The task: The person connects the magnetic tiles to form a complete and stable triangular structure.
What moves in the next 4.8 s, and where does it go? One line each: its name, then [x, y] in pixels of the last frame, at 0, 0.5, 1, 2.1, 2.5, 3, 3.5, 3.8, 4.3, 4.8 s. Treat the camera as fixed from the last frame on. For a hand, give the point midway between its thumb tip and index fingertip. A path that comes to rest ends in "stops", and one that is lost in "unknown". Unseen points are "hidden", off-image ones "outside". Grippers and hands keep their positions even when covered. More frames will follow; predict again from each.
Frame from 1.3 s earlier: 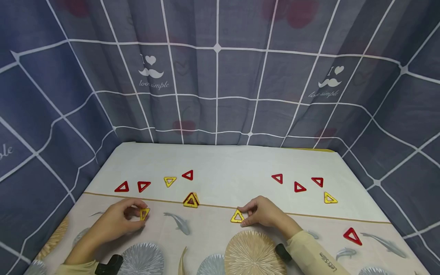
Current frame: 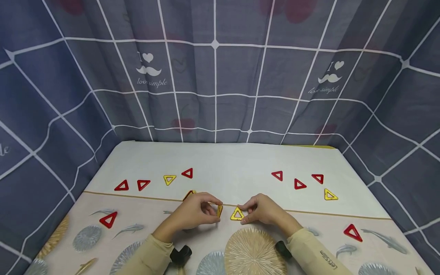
yellow and red triangular magnetic tile: [220, 211] [231, 212] [233, 210] [235, 212] [235, 213] [237, 211] [234, 213] stops
left hand: [219, 216] [229, 216] [232, 214] [231, 214] [231, 214] [223, 209] [181, 198] [131, 195] [114, 211] [110, 218]

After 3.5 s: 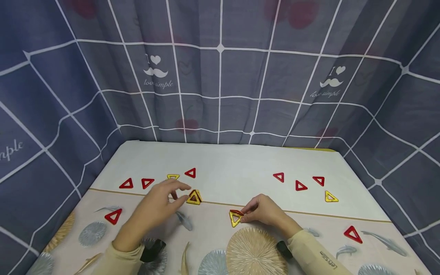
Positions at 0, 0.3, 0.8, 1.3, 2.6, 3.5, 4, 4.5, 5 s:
red triangular magnetic tile: [113, 216] [113, 216] [115, 216] [114, 215] [190, 202] [231, 215] [232, 216] [232, 219] [235, 222]
left hand: [186, 196] [137, 192] [119, 208] [115, 215] [189, 207] [232, 222] [233, 220] [233, 222] [236, 223]
right hand: [240, 220] [240, 220] [240, 221] [240, 221] [240, 221] [240, 221] [240, 220] [240, 219] [251, 216]

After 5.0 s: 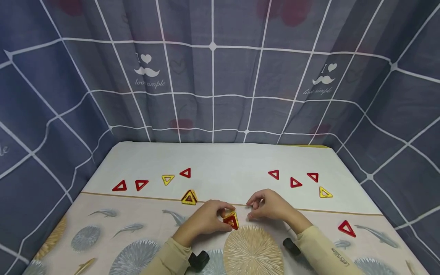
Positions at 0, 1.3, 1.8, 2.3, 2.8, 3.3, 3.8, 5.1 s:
red triangular magnetic tile: [346, 228] [346, 228] [346, 228] [346, 227] [342, 223] [332, 220] [320, 224] [279, 217]
right hand: [247, 214] [339, 222] [350, 229] [351, 232] [346, 227] [331, 224] [320, 229] [277, 223]

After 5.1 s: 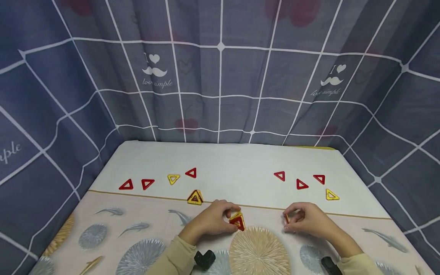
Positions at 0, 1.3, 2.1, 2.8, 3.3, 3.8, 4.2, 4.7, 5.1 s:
yellow triangular magnetic tile: [237, 219] [239, 219] [239, 219] [239, 219] [237, 218] [223, 218] [214, 222] [206, 223] [206, 223]
yellow and red triangular magnetic tile: [237, 217] [239, 216] [239, 217] [238, 217] [237, 217] [221, 217] [213, 220] [205, 222] [205, 222]
red triangular magnetic tile: [238, 222] [239, 222] [240, 222] [239, 221] [238, 220] [223, 220] [214, 225] [206, 225] [206, 225]
red triangular magnetic tile: [287, 218] [245, 217] [244, 219] [243, 220] [242, 220] [227, 220] [219, 223] [210, 225] [210, 225]
left hand: [238, 223] [238, 222] [239, 223] [240, 222] [238, 222] [222, 224] [213, 227] [205, 228] [204, 228]
right hand: [284, 225] [243, 224] [243, 226] [242, 227] [243, 223] [271, 207] [294, 189] [300, 188] [300, 189]

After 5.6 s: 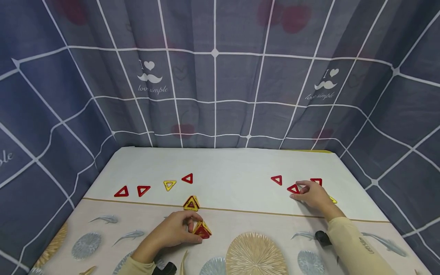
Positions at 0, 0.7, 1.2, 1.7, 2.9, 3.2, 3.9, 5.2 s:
yellow triangular magnetic tile: [202, 229] [202, 229] [202, 229] [196, 224] [184, 220] stops
yellow and red triangular magnetic tile: [201, 228] [202, 227] [201, 227] [196, 223] [184, 218] stops
red triangular magnetic tile: [202, 231] [202, 231] [202, 231] [196, 227] [184, 223] [183, 223] stops
red triangular magnetic tile: [294, 189] [291, 192] [267, 201] [246, 213] [237, 217] stops
left hand: [200, 234] [200, 233] [200, 233] [195, 228] [192, 215] [223, 223] [235, 220] [234, 221]
right hand: [295, 192] [292, 195] [267, 204] [244, 215] [235, 221] [235, 220] [267, 194] [276, 181]

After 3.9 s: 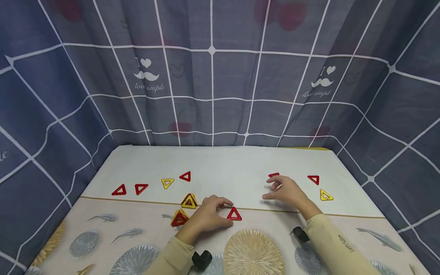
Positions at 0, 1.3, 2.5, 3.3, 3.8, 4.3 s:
red triangular magnetic tile: [274, 176] [275, 176] [268, 185] [244, 207] [238, 210] [238, 211]
right hand: [264, 192] [274, 179] [266, 189] [242, 212] [237, 216] [240, 219]

